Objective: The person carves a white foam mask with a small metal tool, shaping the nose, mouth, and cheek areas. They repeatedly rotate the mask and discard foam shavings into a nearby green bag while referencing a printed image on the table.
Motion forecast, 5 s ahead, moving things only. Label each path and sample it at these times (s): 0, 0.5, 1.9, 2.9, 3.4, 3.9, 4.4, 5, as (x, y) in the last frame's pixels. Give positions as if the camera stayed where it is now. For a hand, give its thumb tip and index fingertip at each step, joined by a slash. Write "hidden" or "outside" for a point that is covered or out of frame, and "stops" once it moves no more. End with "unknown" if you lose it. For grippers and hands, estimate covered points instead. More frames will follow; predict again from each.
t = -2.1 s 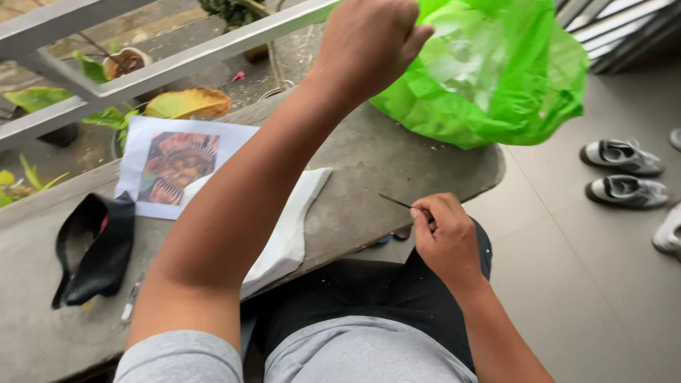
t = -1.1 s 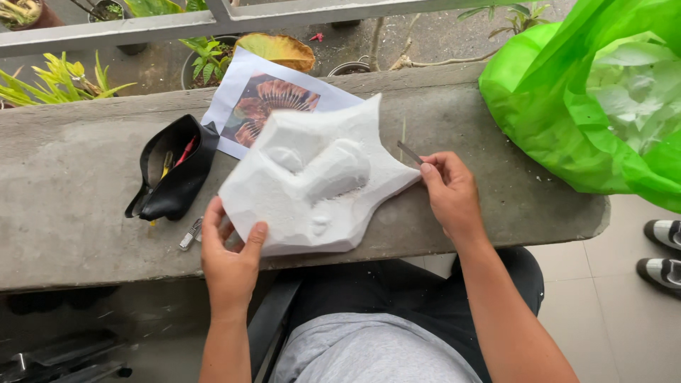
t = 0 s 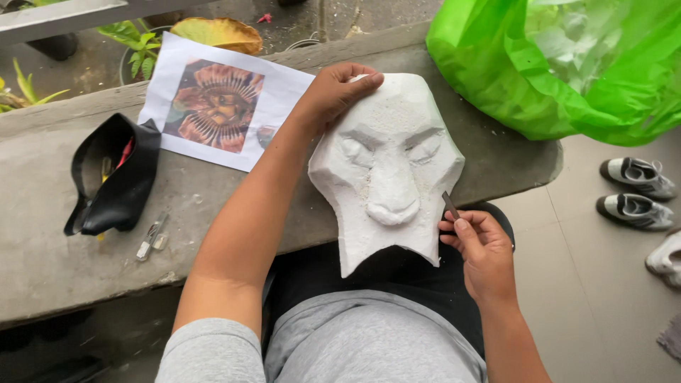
white foam mask: (387, 170) (393, 169) (398, 176) (398, 176) (398, 176) (401, 180) (404, 179) (398, 177)
small metal blade: (450, 206) (467, 207) (460, 206) (470, 204) (468, 200) (473, 201) (472, 200) (481, 202)
left hand: (382, 78)/(379, 81) (387, 83)/(383, 65) (366, 118)/(355, 100) (374, 96)/(375, 84) (369, 109)/(365, 95) (442, 155)/(437, 104) (437, 119)/(440, 110) (429, 145)/(437, 110)
right hand: (460, 220)/(455, 218) (470, 221)/(472, 223) (478, 217)/(472, 215) (471, 219)/(472, 215) (469, 217)/(471, 213) (473, 217)/(474, 214) (473, 215)/(474, 212) (482, 215)/(484, 212)

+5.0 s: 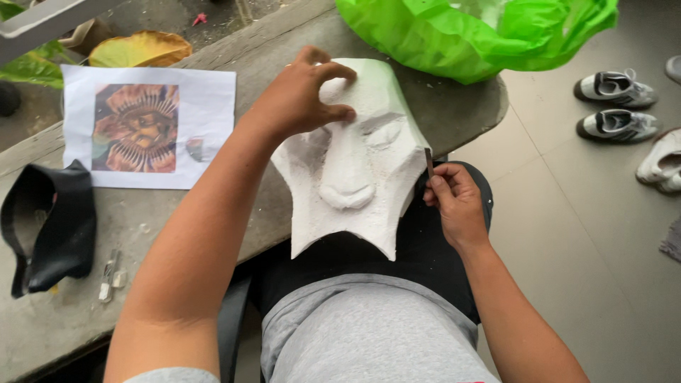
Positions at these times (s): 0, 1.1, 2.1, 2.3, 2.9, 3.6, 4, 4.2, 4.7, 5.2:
small metal blade: (430, 164) (425, 155) (419, 166) (419, 166) (416, 166) (415, 169) (411, 171) (408, 173) (404, 180) (403, 183)
left hand: (353, 121)/(354, 81) (352, 119)/(353, 82) (354, 119)/(355, 82) (354, 118)/(354, 81) (363, 121)/(354, 81) (379, 143)/(363, 73) stops
right hand: (434, 177)/(435, 173) (429, 169)/(430, 168) (427, 178)/(426, 177) (429, 180)/(429, 178) (424, 180)/(424, 176) (425, 183)/(424, 181) (424, 185)/(423, 182) (419, 184)/(418, 183) (419, 188)/(416, 187) (416, 191)/(415, 190)

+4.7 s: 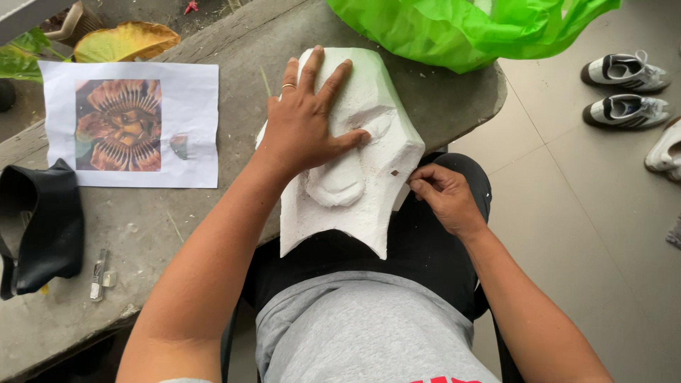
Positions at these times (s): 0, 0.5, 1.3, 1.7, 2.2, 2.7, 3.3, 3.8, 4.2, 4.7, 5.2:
small metal blade: (396, 173) (395, 177) (394, 185) (390, 190) (387, 198) (382, 209) (377, 223) (379, 227) (374, 228) (367, 236) (367, 239)
right hand: (412, 183)/(409, 181) (409, 185)/(408, 184) (410, 191)/(408, 192) (404, 193)/(401, 193) (405, 198)/(400, 198) (397, 208)/(394, 209) (392, 220)/(382, 214) (393, 224)/(389, 223) (389, 225)/(386, 224) (380, 231)/(379, 231) (384, 232)/(381, 231)

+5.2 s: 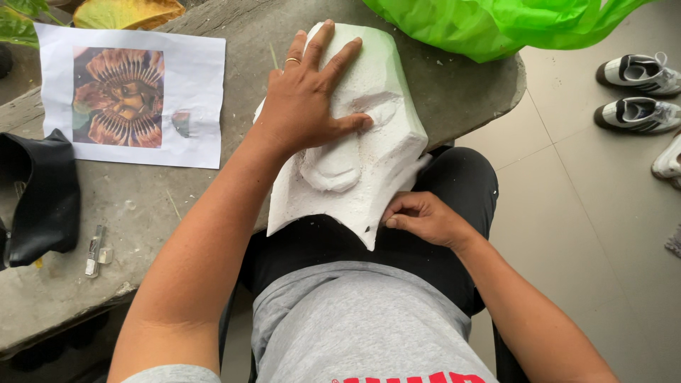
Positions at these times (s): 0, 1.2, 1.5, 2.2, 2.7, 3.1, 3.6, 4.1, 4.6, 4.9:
small metal blade: (369, 229) (359, 242) (360, 246) (361, 250) (379, 241) (397, 231) (424, 216) (438, 199) (427, 190) (428, 152)
long white foam strip: hidden hidden hidden (402, 187) (405, 221) (435, 207) (470, 122) outside outside outside
left hand: (370, 124)/(356, 42) (367, 126)/(357, 45) (366, 127)/(356, 45) (366, 128)/(356, 46) (403, 211)/(384, 191) (418, 249)/(403, 222) (429, 147)/(421, 154) outside outside (275, 77)/(276, 60)
right hand: (387, 223)/(384, 222) (373, 236)/(370, 238) (370, 240)/(367, 240) (374, 243)/(372, 245) (373, 242)/(368, 240) (394, 243)/(387, 244) (436, 216)/(431, 220) (462, 208)/(454, 208) (450, 200)/(443, 198) (446, 169)/(438, 165)

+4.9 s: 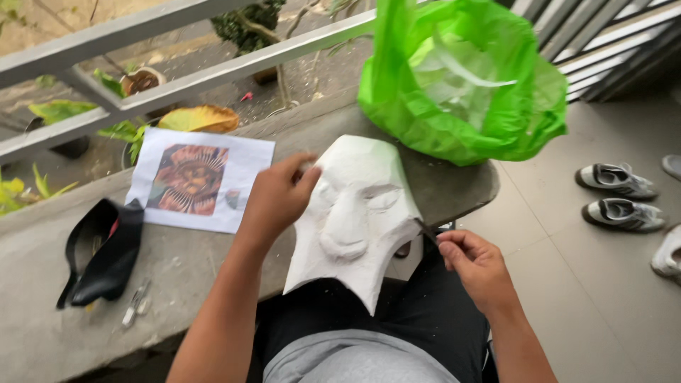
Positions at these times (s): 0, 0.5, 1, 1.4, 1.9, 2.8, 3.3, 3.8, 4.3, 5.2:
white foam mask: (351, 216) (342, 214) (334, 219) (301, 187) (287, 169) (288, 166) (292, 167) (316, 211) (328, 221) (336, 220)
small metal blade: (428, 231) (407, 189) (397, 171) (428, 169) (418, 199) (404, 212) (414, 189) (420, 213) (429, 215) (433, 207)
left hand: (317, 171)/(317, 160) (295, 213)/(277, 190) (281, 204)/(261, 197) (259, 209)/(244, 201) (275, 215)/(254, 207) (291, 219)/(277, 204) (290, 219)/(288, 206) (320, 251)/(331, 241) (337, 265)/(340, 251) (309, 278)/(307, 272)
right hand: (443, 245)/(436, 242) (420, 197)/(417, 194) (403, 179)/(402, 177) (433, 184)/(432, 182) (423, 212)/(420, 210) (412, 216)/(410, 214) (422, 200)/(422, 198) (423, 226)/(423, 223) (432, 226)/(433, 222) (437, 226)/(438, 222)

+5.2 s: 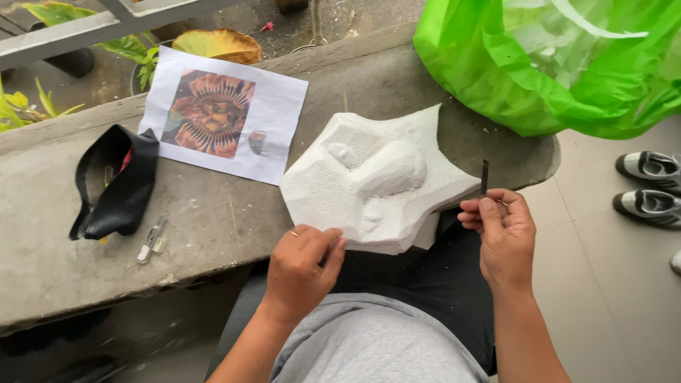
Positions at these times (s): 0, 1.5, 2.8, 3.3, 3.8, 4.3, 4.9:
white foam mask: (375, 183) (375, 183) (371, 153) (388, 156) stops
small metal blade: (484, 178) (486, 190) (477, 240) (403, 204) (393, 200) (388, 198) (383, 200)
left hand: (342, 240)/(340, 234) (334, 205)/(310, 176) (325, 82)/(322, 73) (372, 84)/(363, 67) (375, 98)/(364, 72) stops
right hand: (485, 199)/(487, 196) (494, 200)/(492, 199) (494, 243)/(487, 243) (421, 213)/(422, 209) (413, 208)/(410, 207) (408, 209)/(404, 206) (405, 210)/(400, 209)

